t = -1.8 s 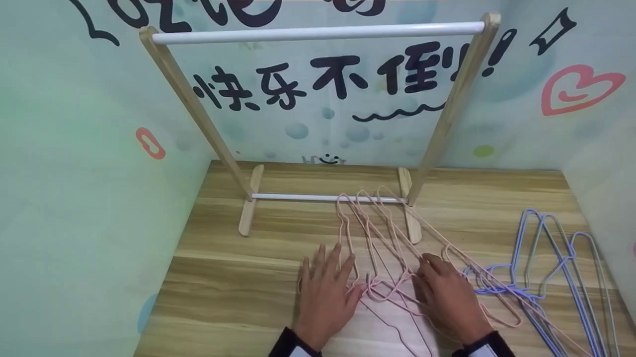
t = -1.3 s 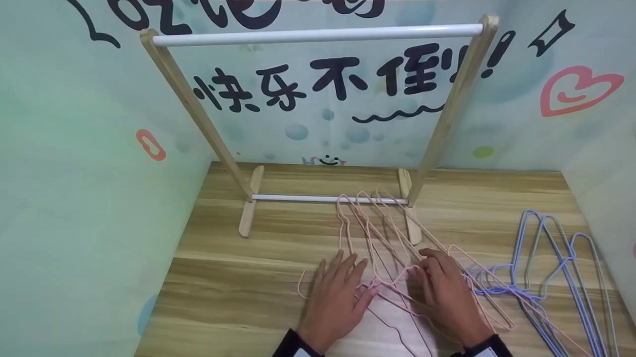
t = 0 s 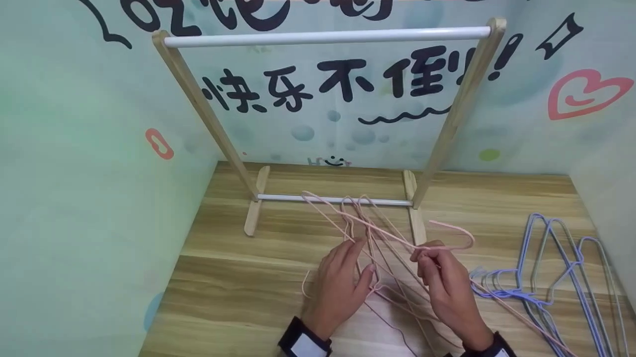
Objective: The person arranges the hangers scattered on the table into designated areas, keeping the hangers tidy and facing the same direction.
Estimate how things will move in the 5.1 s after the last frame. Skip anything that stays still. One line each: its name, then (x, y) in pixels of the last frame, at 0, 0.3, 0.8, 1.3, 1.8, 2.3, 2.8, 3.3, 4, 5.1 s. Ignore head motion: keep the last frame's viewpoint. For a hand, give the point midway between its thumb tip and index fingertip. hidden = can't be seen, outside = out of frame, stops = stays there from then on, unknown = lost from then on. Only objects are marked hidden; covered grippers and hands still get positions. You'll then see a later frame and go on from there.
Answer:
pink wire hanger: (394, 254) (392, 252) (383, 244) (377, 229) (348, 209) (334, 182) (325, 158) (311, 138) (277, 123) (276, 143)
left hand: (367, 244) (361, 247) (341, 234) (325, 217) (297, 192) (282, 167) (272, 151) (246, 143) (210, 143) (219, 146)
right hand: (417, 251) (418, 248) (408, 235) (403, 224) (381, 220) (370, 189) (370, 162) (362, 131) (332, 106) (326, 137)

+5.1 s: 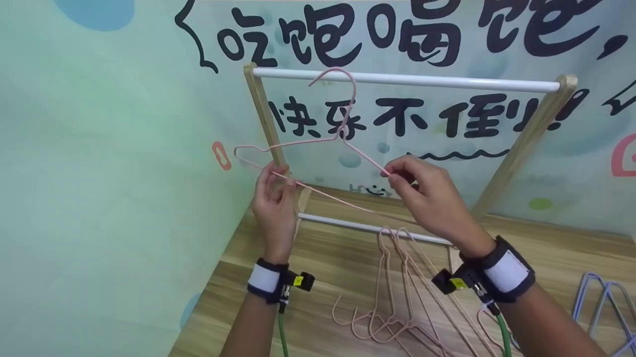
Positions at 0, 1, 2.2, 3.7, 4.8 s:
pink wire hanger: (336, 169) (347, 180) (336, 199) (329, 216) (288, 162)
left hand: (281, 164) (301, 165) (332, 177) (324, 188) (295, 180)
right hand: (384, 168) (393, 193) (343, 217) (358, 157) (355, 130)

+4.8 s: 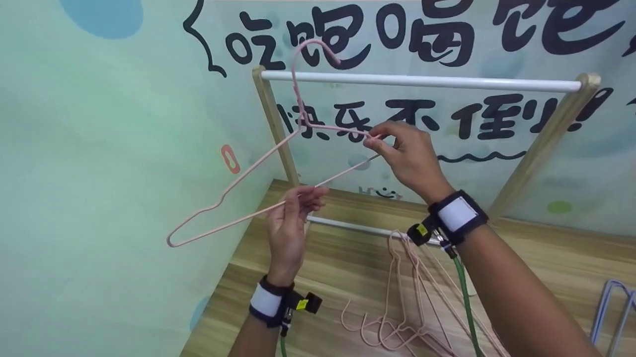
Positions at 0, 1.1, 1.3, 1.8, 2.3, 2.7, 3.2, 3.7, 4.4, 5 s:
pink wire hanger: (296, 167) (285, 157) (282, 158) (278, 158) (280, 165) (282, 164) (285, 159) (285, 159) (288, 159) (293, 160)
left hand: (303, 185) (293, 175) (290, 175) (289, 178) (287, 177) (290, 173) (291, 169) (292, 171) (289, 175) (288, 184)
right hand: (364, 133) (349, 127) (346, 128) (344, 134) (341, 142) (371, 161) (436, 203) (492, 228) (475, 216) (476, 218)

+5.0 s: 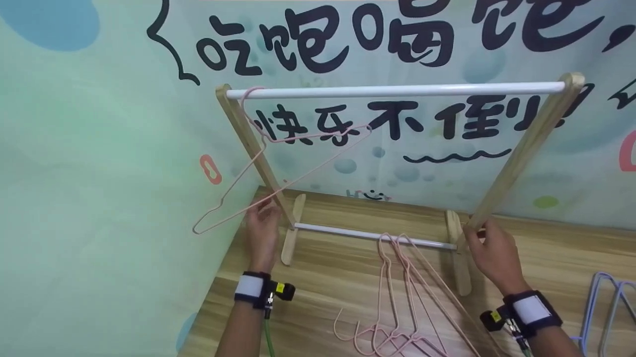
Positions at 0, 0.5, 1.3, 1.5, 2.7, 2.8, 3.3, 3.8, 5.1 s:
pink wire hanger: (274, 170) (311, 183) stops
pink wire hanger: (434, 323) (434, 323) (434, 323) (434, 323) (434, 323) (464, 350) (465, 353) (470, 348) (456, 306)
wooden clothes rack with white rails: (387, 166) (393, 168) (424, 180) (432, 183) stops
left hand: (272, 193) (283, 194) (301, 207) (305, 208) (390, 304) (402, 318) (410, 335) (408, 321) (436, 315)
right hand: (465, 219) (472, 223) (500, 232) (506, 234) (440, 328) (433, 338) outside (436, 343) (434, 289)

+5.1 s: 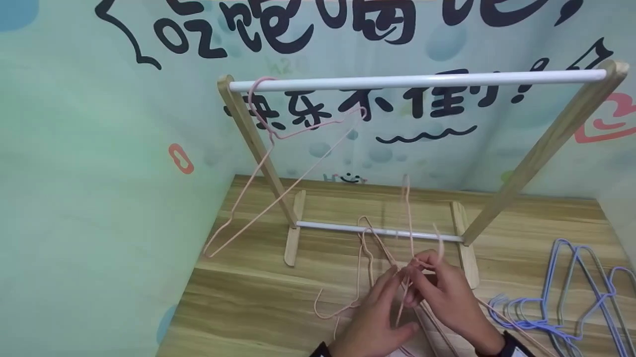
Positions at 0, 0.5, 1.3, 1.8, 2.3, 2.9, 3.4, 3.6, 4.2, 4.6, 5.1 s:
pink wire hanger: (407, 268) (400, 265) (395, 260) (376, 230) (351, 196) (308, 163) (294, 162) (290, 164) (282, 162) (275, 157) (275, 157)
left hand: (408, 287) (390, 284) (388, 296) (349, 275) (297, 257) (243, 224) (230, 219) (229, 220) (218, 212) (212, 212) (209, 211)
right hand: (405, 263) (403, 249) (404, 216) (399, 191) (382, 154) (351, 117) (334, 121) (330, 124) (321, 124) (312, 119) (310, 119)

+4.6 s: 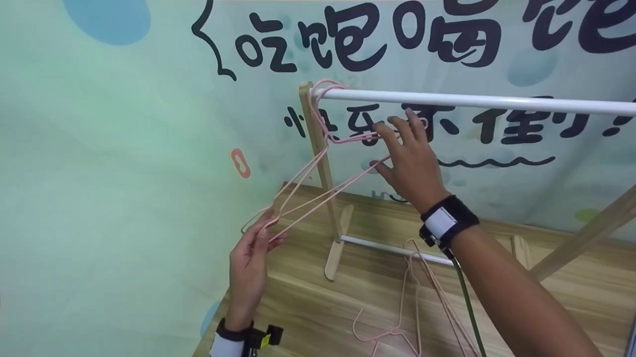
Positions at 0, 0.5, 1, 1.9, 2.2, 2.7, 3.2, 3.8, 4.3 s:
left hand: (270, 218) (267, 217) (272, 218) (258, 215) (256, 215) (253, 216) (255, 218) (250, 227) (312, 267)
right hand: (373, 137) (371, 136) (378, 139) (386, 145) (386, 145) (388, 146) (411, 166) (455, 252) (455, 310)

